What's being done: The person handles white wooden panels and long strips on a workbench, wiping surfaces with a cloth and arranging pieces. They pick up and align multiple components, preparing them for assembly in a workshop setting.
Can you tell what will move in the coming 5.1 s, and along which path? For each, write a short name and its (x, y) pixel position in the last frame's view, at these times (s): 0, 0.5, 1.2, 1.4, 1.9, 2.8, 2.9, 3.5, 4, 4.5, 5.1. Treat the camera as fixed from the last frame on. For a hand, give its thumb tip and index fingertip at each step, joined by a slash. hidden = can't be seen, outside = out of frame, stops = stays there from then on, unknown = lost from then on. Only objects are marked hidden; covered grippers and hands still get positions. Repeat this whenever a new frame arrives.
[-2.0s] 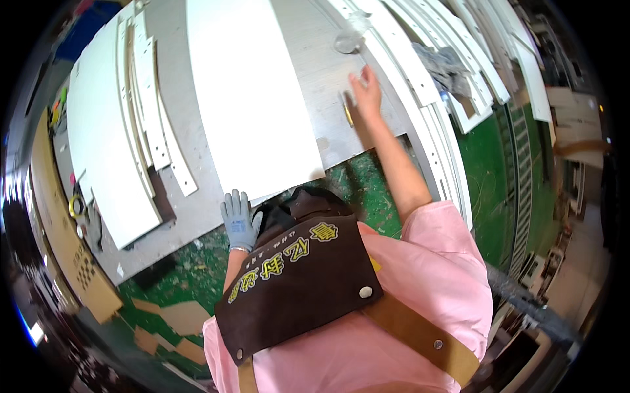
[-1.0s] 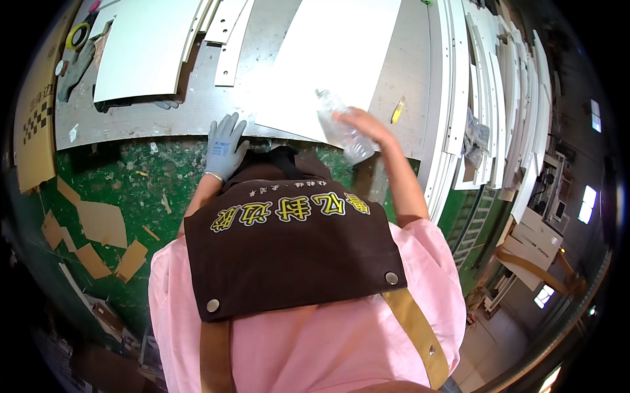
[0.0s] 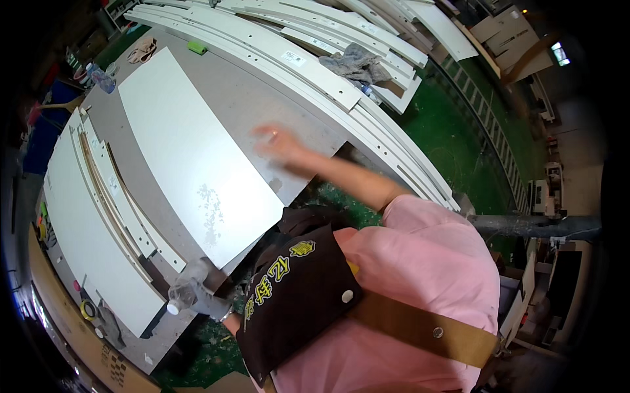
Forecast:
clear plastic bottle with white cap: (189, 287) (186, 294) (186, 294) (186, 294) (186, 294) (182, 266) (214, 257) (226, 261) (201, 295) (187, 309) (190, 299)
gray wiping cloth: (354, 65) (341, 58) (217, 186) (216, 223) (215, 218) (214, 148) (220, 146) (228, 168) (214, 217) (218, 213) (192, 167)
left hand: (185, 284)/(182, 280) (190, 284)/(182, 291) (223, 267)/(223, 263) (225, 269)/(224, 264) (225, 273)/(224, 267) (201, 267)/(180, 267) (219, 265)/(202, 257) (232, 272)/(215, 264) (219, 293)/(200, 296) (201, 299)/(184, 307) (200, 290)/(190, 306)
right hand: (257, 149)/(254, 130) (347, 46)/(352, 41) (204, 206)/(190, 202) (241, 247)/(225, 258) (235, 237)/(224, 254) (208, 159)/(197, 158) (209, 159)/(197, 157) (238, 188)/(229, 194) (222, 247)/(215, 255) (231, 233)/(224, 240) (197, 204)/(187, 202)

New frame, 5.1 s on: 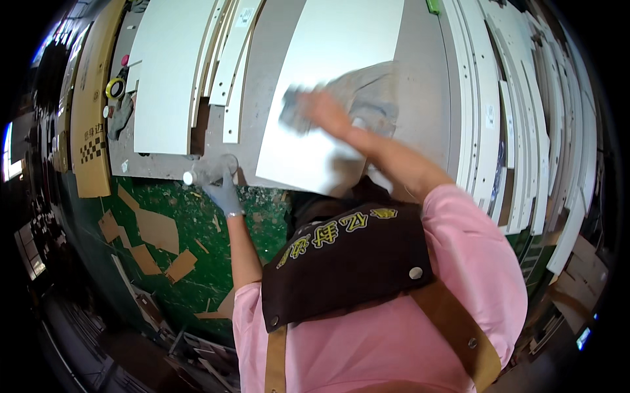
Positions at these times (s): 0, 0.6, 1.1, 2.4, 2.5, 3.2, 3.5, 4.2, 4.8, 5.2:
gray wiping cloth: (345, 100) outside outside (427, 73) stops
wide white panel: (335, 69) (335, 69) (335, 69) (335, 69) (335, 69) (335, 69) (335, 69) (364, 68) (332, 57) (276, 73)
yellow utility knife: hidden hidden hidden (383, 172) (382, 171) (405, 167) (411, 172) (405, 186) (345, 226) (349, 164)
left hand: (226, 169)/(204, 169) (287, 127)/(267, 121) (291, 125)/(271, 119) (281, 176)/(261, 162) (281, 176)/(260, 162) (307, 176)/(298, 167) (317, 180)/(311, 168) (312, 189)/(303, 169) (319, 210)/(313, 181) (261, 211)/(256, 203)
right hand: (303, 112)/(297, 101) outside outside (390, 172)/(394, 166) (388, 172)/(394, 168) (402, 169)/(405, 165) (412, 175)/(413, 172) (405, 186)/(406, 186) (341, 207)/(336, 211) (337, 158)/(332, 155)

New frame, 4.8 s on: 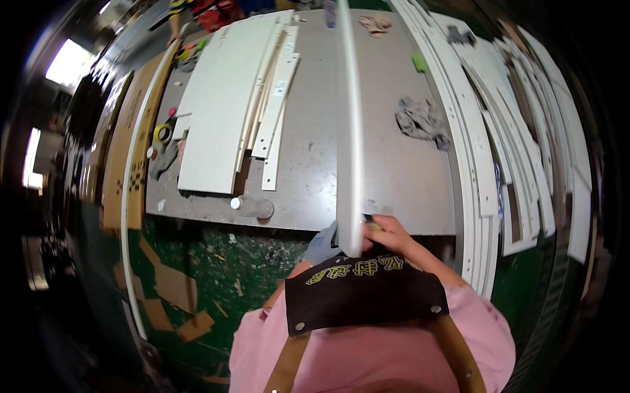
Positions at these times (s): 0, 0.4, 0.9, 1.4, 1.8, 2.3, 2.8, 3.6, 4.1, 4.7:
wide white panel: (349, 123) (304, 135) (304, 138) (295, 137) (280, 130) (217, 124) (214, 113) stops
yellow utility knife: (372, 225) (369, 199) (377, 159) (353, 156) (333, 133) (244, 133) (361, 191) (433, 218) (412, 191) (389, 165)
left hand: (347, 245)/(341, 221) (297, 237)/(292, 232) (275, 250)/(274, 250) (269, 251)/(268, 250) (230, 238)/(228, 225) (176, 194)/(185, 183) (183, 217)/(179, 209) (324, 210)/(328, 203) (337, 229)/(333, 223) (236, 261)/(221, 257)
right hand: (367, 230)/(363, 235) (360, 204)/(355, 203) (362, 161)/(354, 161) (346, 159)/(340, 159) (332, 134)/(326, 136) (253, 137)/(254, 134) (362, 186)/(360, 183) (415, 214)/(416, 213) (452, 178)/(456, 174) (395, 172)/(395, 158)

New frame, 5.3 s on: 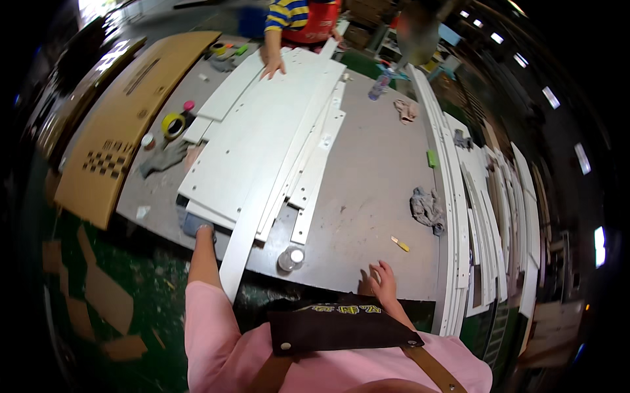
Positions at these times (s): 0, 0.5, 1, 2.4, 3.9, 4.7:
yellow utility knife: (401, 244) (401, 244) (401, 244) (401, 244) (390, 240) (362, 230)
black barcode scanner: hidden (162, 170) (424, 177) (356, 117) stops
left hand: (201, 208)/(186, 208) (176, 180)/(162, 170) (331, 238)/(323, 207) (223, 225)/(205, 204) (271, 277)/(261, 252) (298, 257)/(285, 243)
right hand: (371, 279)/(374, 267) (363, 234)/(364, 225) (352, 183)/(343, 188) (347, 240)/(350, 229) (384, 241)/(392, 234) (359, 236)/(366, 235)

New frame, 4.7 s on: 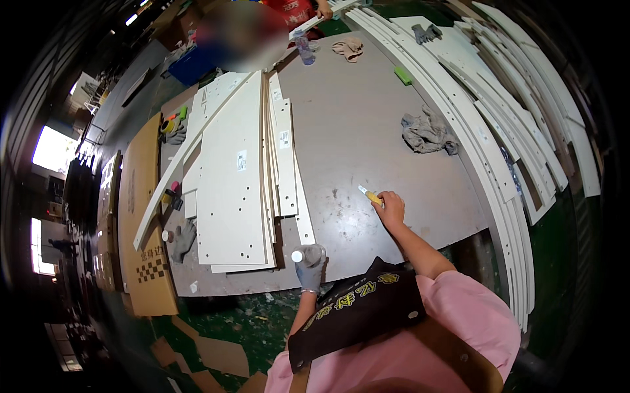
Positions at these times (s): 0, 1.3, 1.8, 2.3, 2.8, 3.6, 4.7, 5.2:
long white strip: (197, 133) (305, 140) (397, 160) (399, 169) (390, 183) (385, 189) (379, 187) (378, 191)
shorter white strip with holes and label: (476, 133) (476, 133) (476, 133) (476, 133) (476, 133) (478, 142) (490, 153) (529, 157)
left hand: (324, 256)/(308, 250) (350, 278)/(326, 258) (434, 287)/(433, 283) (426, 309)/(428, 309) (419, 317)/(421, 315) (417, 321)/(413, 318) (410, 325)/(407, 322) (410, 323)/(408, 320)
right hand: (374, 203)/(379, 198) (370, 233)/(352, 227) (430, 268)/(422, 264) (422, 297)/(416, 294) (416, 314)/(413, 311) (491, 194)/(497, 172) (510, 211)/(500, 188) (536, 218)/(536, 191)

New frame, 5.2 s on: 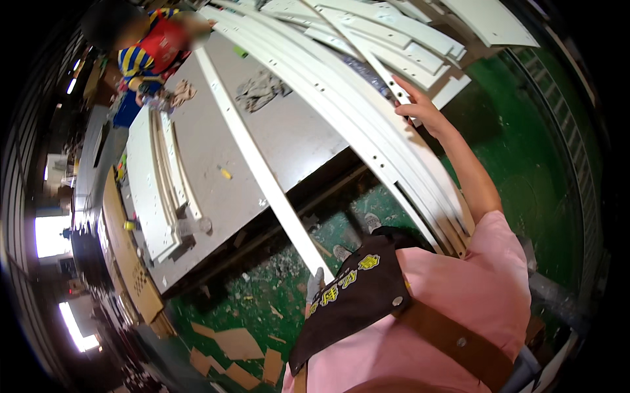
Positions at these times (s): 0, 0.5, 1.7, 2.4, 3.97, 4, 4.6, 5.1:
long white strip: (251, 157) (254, 161) (261, 168) (261, 165) (264, 189) (264, 188) (247, 189) (251, 190)
shorter white strip with holes and label: (359, 47) (382, 32) hidden hidden hidden hidden hidden hidden
long white strip: (325, 115) (325, 115) (281, 152) (273, 161) (276, 174) (276, 175) (259, 177) (265, 177)
left hand: (317, 269)/(322, 267) (316, 268)/(322, 266) (332, 253)/(340, 247) (335, 254)/(340, 243) (330, 272)/(343, 270) (327, 274)/(339, 272) (309, 286)/(316, 281) (310, 284)/(316, 279)
right hand: (397, 110)/(391, 78) (431, 64)/(424, 42) (398, 270)/(405, 237) (383, 280)/(388, 249) (365, 217)/(366, 199) (373, 208)/(376, 190) (413, 192)/(406, 174) (414, 202)/(400, 189)

